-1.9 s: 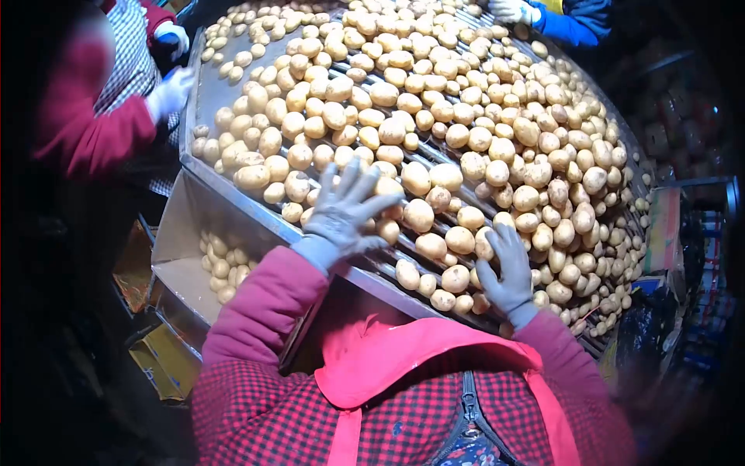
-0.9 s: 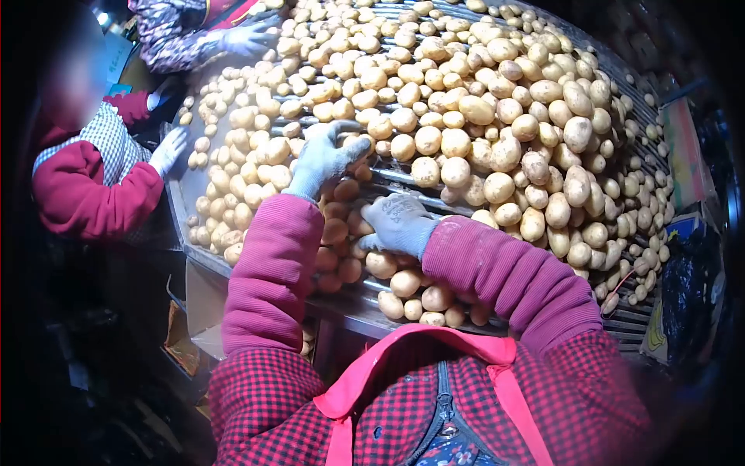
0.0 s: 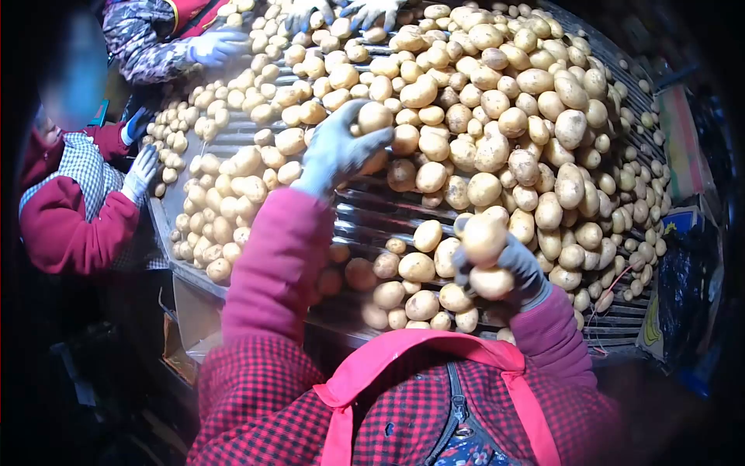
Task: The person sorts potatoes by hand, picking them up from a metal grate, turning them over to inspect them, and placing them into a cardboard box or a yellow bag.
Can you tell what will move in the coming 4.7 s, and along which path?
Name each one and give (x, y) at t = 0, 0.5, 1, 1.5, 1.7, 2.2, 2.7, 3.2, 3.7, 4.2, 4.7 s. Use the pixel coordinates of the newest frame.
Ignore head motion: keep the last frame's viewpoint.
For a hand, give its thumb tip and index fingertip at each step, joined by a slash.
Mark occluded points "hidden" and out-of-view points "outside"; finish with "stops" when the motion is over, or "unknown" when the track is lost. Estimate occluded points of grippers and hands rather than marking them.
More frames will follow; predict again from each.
pair of round potatoes: (487, 256) (497, 247) (291, 377) (207, 420) hidden hidden hidden hidden hidden hidden hidden
pair of round potatoes: (374, 130) (381, 251) (276, 395) (220, 417) hidden hidden hidden hidden hidden hidden hidden
left hand: (388, 135)/(372, 106) (390, 251)/(386, 198) (259, 393)/(252, 366) (217, 421)/(209, 414) (241, 380)/(212, 374) (434, 353)/(452, 323) (358, 253)/(348, 214) (274, 166)/(257, 135) (264, 100)/(253, 87) (326, 153)/(304, 127) (268, 168)/(250, 141)
right hand: (501, 255)/(456, 229) (510, 229)/(466, 231) (275, 377)/(273, 354) (224, 423)/(211, 402) (277, 398)/(249, 372) (485, 321)/(510, 274) (357, 234)/(327, 187) (294, 135)/(291, 105) (373, 38)/(384, 33) (325, 167)/(321, 127) (402, 275)/(386, 242)

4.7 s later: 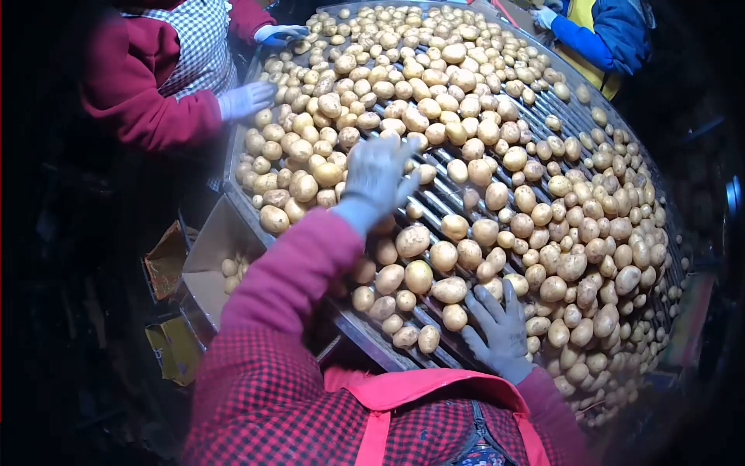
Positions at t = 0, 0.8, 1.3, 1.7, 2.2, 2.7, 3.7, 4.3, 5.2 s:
pair of large potatoes: hidden (377, 169) (289, 238) (247, 341) (252, 300) hidden hidden hidden hidden
pale oval potato: hidden hidden hidden hidden hidden hidden (381, 192) (344, 218) (410, 240)
left hand: (415, 176)/(415, 142) (370, 179)/(380, 157) (296, 221)/(303, 188) (219, 328)/(237, 303) (247, 292)/(228, 283) (294, 312)/(284, 292) (395, 198)/(389, 164) (338, 220)/(344, 195) (414, 252)/(418, 231)
right hand: (468, 331)/(473, 299) (470, 314)/(472, 289) (468, 306)/(469, 282) (468, 302)/(469, 278) (469, 301)/(469, 278) (468, 303)/(468, 280) (431, 196)/(442, 163) (450, 154)/(453, 131) (522, 325)/(505, 319)

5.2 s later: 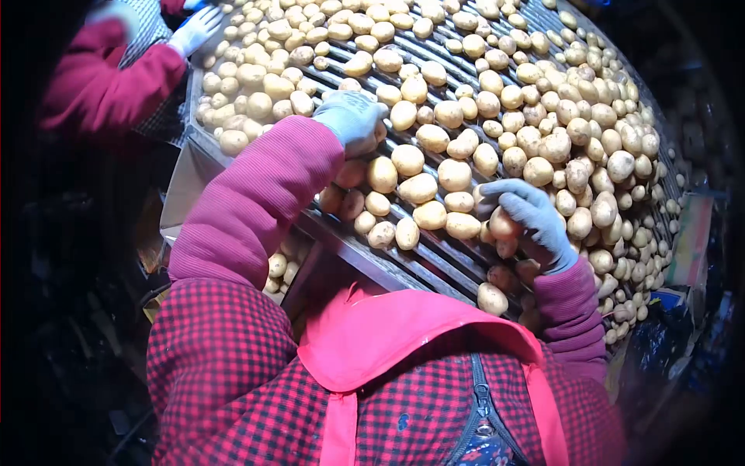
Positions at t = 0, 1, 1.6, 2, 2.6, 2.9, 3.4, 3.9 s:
round yellow potato: (504, 223) (370, 185) (133, 364) hidden hidden hidden hidden hidden
oval yellow potato: (508, 246) (393, 195) (149, 341) (210, 311) hidden hidden hidden hidden
left hand: (375, 141)/(378, 122) (268, 285)/(242, 266) (294, 298)/(276, 282) (298, 296)/(290, 287) (291, 302)/(268, 282) (269, 278)/(242, 255) (275, 108)/(251, 89) (263, 104)/(250, 82)
right hand: (505, 196)/(485, 193) (355, 179)/(367, 182) (137, 351)/(134, 339) (188, 306)/(199, 307) (316, 232)/(300, 204) (477, 224)/(487, 193) (490, 232)/(502, 203) (488, 229)/(500, 201)

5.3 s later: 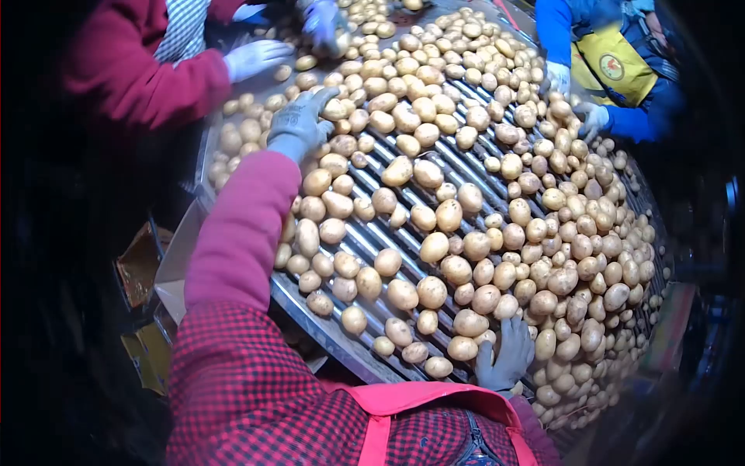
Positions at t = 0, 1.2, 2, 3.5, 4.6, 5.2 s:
small brownish potato: hidden hidden hidden hidden (318, 406) (123, 377)
left hand: (324, 124)/(333, 88) (428, 120)/(432, 95) (258, 338)/(233, 315) (339, 234)/(336, 215) (287, 428)/(265, 417) (275, 445)/(262, 437)
right hand: (484, 344)/(507, 316) (437, 240)/(451, 209) (437, 222)/(448, 202) (421, 175)/(425, 146) (315, 411)/(305, 403) (144, 387)/(146, 382)

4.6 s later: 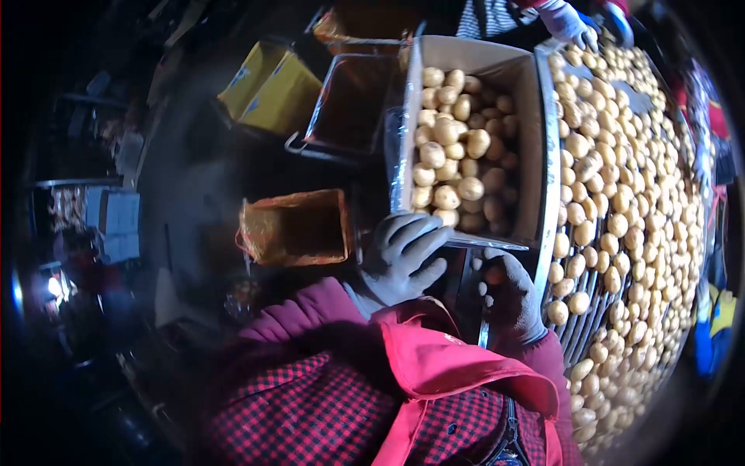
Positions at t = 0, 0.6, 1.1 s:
small brownish potato: (495, 275) (356, 16) hidden
left hand: (444, 266)/(450, 233) (370, 267)/(375, 246) (374, 191)/(368, 163)
right hand: (485, 277)/(481, 261) (384, 51)/(376, 55) (481, 106)/(484, 99)

